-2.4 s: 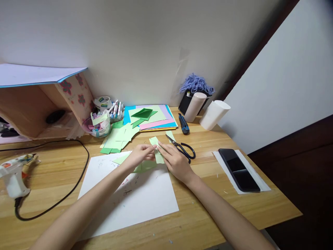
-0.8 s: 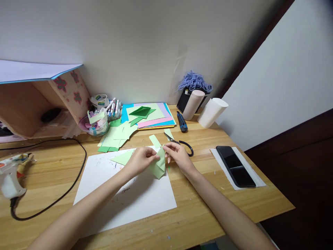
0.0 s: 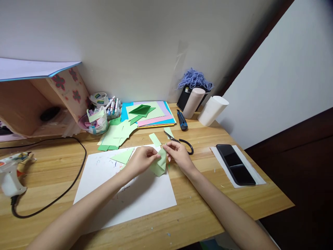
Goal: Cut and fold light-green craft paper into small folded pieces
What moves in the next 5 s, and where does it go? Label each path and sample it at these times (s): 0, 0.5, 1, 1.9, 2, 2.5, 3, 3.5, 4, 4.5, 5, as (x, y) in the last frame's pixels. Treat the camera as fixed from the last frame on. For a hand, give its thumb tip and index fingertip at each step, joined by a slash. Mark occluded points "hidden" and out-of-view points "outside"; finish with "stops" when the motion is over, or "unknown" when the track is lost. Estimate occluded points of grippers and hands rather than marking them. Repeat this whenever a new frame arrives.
black scissors: (182, 143) (182, 143) (182, 143) (182, 143) (182, 143) (182, 143) (173, 141) (158, 163) stops
creased light-green paper piece: (160, 162) (161, 164) (158, 165) (152, 152) (155, 151) (158, 158) (148, 138) (142, 130) (148, 135) stops
left hand: (160, 155)/(159, 160) (160, 155)/(160, 160) (157, 156)/(154, 161) (144, 137)/(143, 141) (147, 140)/(146, 144) (155, 150)/(151, 155) (144, 134)/(142, 142) (136, 129)/(135, 137) (142, 134)/(141, 140) stops
right hand: (163, 146)/(164, 149) (167, 144)/(168, 153) (159, 153)/(164, 160) (162, 149)/(161, 155) (164, 146)/(161, 150) (168, 145)/(169, 151) (179, 147)/(178, 144) (167, 157)/(154, 167) (166, 159)/(152, 168) (161, 162)/(155, 168) (159, 162)/(156, 168)

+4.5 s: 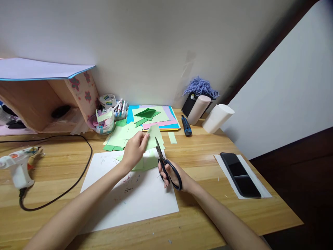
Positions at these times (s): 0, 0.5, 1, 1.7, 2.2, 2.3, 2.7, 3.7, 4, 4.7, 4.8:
black scissors: (165, 165) (164, 164) (164, 163) (165, 163) (166, 160) (173, 154) (180, 145) (183, 149) stops
creased light-green paper piece: (155, 138) (155, 138) (156, 141) (157, 147) (157, 149) (151, 146) (141, 161) (139, 162) stops
folded light-green paper piece: (146, 161) (146, 161) (146, 161) (146, 161) (146, 161) (146, 161) (146, 161) (146, 161) (140, 164) (127, 170) (125, 170)
left hand: (149, 136)/(146, 142) (150, 136)/(147, 143) (152, 137)/(149, 145) (157, 141)/(152, 149) (157, 143)/(152, 151) (152, 141)/(146, 149) (142, 153)/(139, 156) (143, 175)/(142, 156) (136, 165)/(143, 158) (133, 164)/(142, 155) (133, 162)/(141, 154)
right hand: (167, 165)/(159, 171) (164, 165)/(161, 171) (162, 164)/(162, 170) (163, 162)/(160, 168) (163, 158)/(162, 165) (168, 152)/(169, 159) (181, 148)/(184, 149) (164, 158)/(160, 156) (155, 165)/(149, 160) (149, 165)/(141, 165) (150, 164)/(141, 165)

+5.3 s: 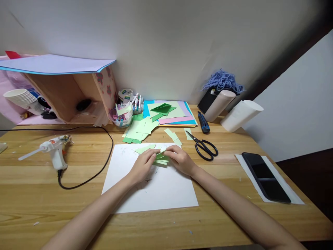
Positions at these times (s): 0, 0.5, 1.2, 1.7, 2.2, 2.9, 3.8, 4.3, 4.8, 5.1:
creased light-green paper piece: (161, 157) (159, 158) (141, 144) (156, 153) (160, 154) (136, 139) (135, 140) (135, 140) (132, 139) (130, 139)
folded light-green paper piece: (162, 161) (162, 163) (154, 160) (158, 159) (162, 160) (138, 143) (135, 143) (134, 143) (131, 142) (129, 142)
left hand: (156, 154)/(163, 151) (159, 159)/(166, 155) (139, 143)/(142, 147) (150, 154)/(158, 146) (159, 158)/(165, 150) (135, 141)/(138, 142) (134, 141)/(137, 143) (134, 141)/(137, 142) (131, 141)/(135, 145) (128, 143)/(132, 144)
right hand: (169, 155)/(162, 156) (166, 158)/(161, 156) (164, 159)/(157, 156) (167, 159)/(160, 157) (168, 158)/(161, 155) (153, 158)/(149, 148) (153, 155)/(150, 154) (156, 154)/(152, 154) (157, 154)/(152, 154) (158, 151)/(154, 152)

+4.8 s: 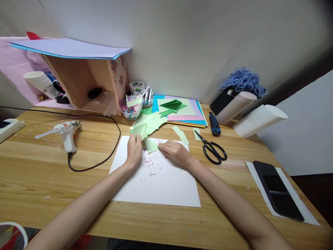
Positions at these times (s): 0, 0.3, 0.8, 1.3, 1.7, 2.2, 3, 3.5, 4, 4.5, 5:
creased light-green paper piece: (139, 131) (137, 131) (137, 131) (141, 133) (145, 133) (158, 144) (159, 149) (158, 149) (157, 148) (169, 127) (174, 106)
folded light-green paper piece: (151, 145) (152, 144) (153, 144) (153, 145) (160, 143) (160, 151) (161, 155) (160, 152) (159, 150) (175, 123) (176, 104)
folded light-green paper piece: (142, 133) (139, 134) (140, 134) (143, 135) (146, 136) (159, 148) (160, 152) (159, 151) (157, 150) (169, 128) (174, 107)
left hand: (139, 134)/(142, 138) (136, 135)/(139, 137) (136, 135)/(140, 137) (140, 135)/(143, 140) (144, 135)/(146, 140) (151, 147)/(161, 139) (160, 152)/(166, 145) (159, 143)/(159, 144) (159, 143)/(160, 144) (151, 138)/(158, 143) unknown
right hand: (164, 150)/(158, 149) (165, 147)/(160, 147) (165, 147)/(160, 147) (162, 150)/(160, 147) (169, 140)/(165, 140) (168, 144)/(162, 144) (164, 146)/(164, 146) (164, 141)/(159, 138) (159, 151)/(157, 138) (174, 131)/(174, 127) (183, 110)/(178, 105)

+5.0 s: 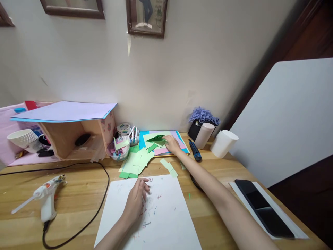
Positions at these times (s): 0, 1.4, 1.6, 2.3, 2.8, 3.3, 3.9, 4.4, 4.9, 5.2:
light-green paper strip: (172, 172) (183, 162) hidden hidden hidden hidden hidden hidden hidden hidden
light-green paper offcut strip: (166, 164) (182, 160) hidden hidden hidden hidden hidden hidden hidden hidden
pile of green paper scraps: (135, 162) (135, 162) (135, 162) (135, 162) (134, 163) (143, 174) (160, 193) (162, 195) (157, 201) (157, 201)
bunch of small light-green paper slips: hidden hidden hidden hidden hidden hidden (162, 191) (161, 190) (163, 190) (158, 196)
right hand: (167, 144)/(162, 140) (188, 169)/(183, 160) (183, 163)/(181, 161) (149, 158)/(149, 162) (135, 160)/(138, 159) unknown

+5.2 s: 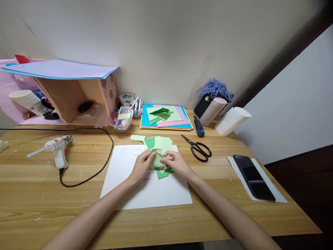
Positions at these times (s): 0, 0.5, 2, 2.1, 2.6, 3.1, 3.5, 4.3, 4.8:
pile of green paper scraps: (162, 153) (162, 153) (162, 153) (162, 153) (162, 153) (162, 153) (165, 158) (167, 165) (167, 165)
bunch of small light-green paper slips: (158, 159) (147, 153) (126, 144) (127, 145) (135, 149) hidden hidden hidden hidden
short light-green paper rectangle: (137, 138) (137, 138) (123, 139) (125, 141) (134, 143) hidden hidden hidden hidden
light-green paper square: hidden (163, 162) (163, 162) (163, 161) (163, 160) (170, 148) (181, 147) (164, 150) (175, 148)
larger light-green paper sheet: (163, 142) (163, 142) (163, 142) (163, 142) (163, 142) (163, 142) (166, 149) (152, 163) (150, 148)
left hand: (156, 153)/(156, 161) (144, 146)/(149, 147) (131, 137)/(131, 141) (132, 137)/(132, 142) (140, 143)/(141, 146) (164, 169)/(168, 169) (160, 161)/(157, 152) (152, 151)/(148, 146) (147, 146)/(141, 147)
right hand: (160, 159)/(163, 159) (166, 149)/(168, 153) (129, 146)/(134, 152) (127, 152)/(133, 158) (161, 158)/(165, 151) (172, 146)/(171, 144) (180, 145)/(178, 145) (169, 151)/(169, 145) (177, 147)/(177, 143)

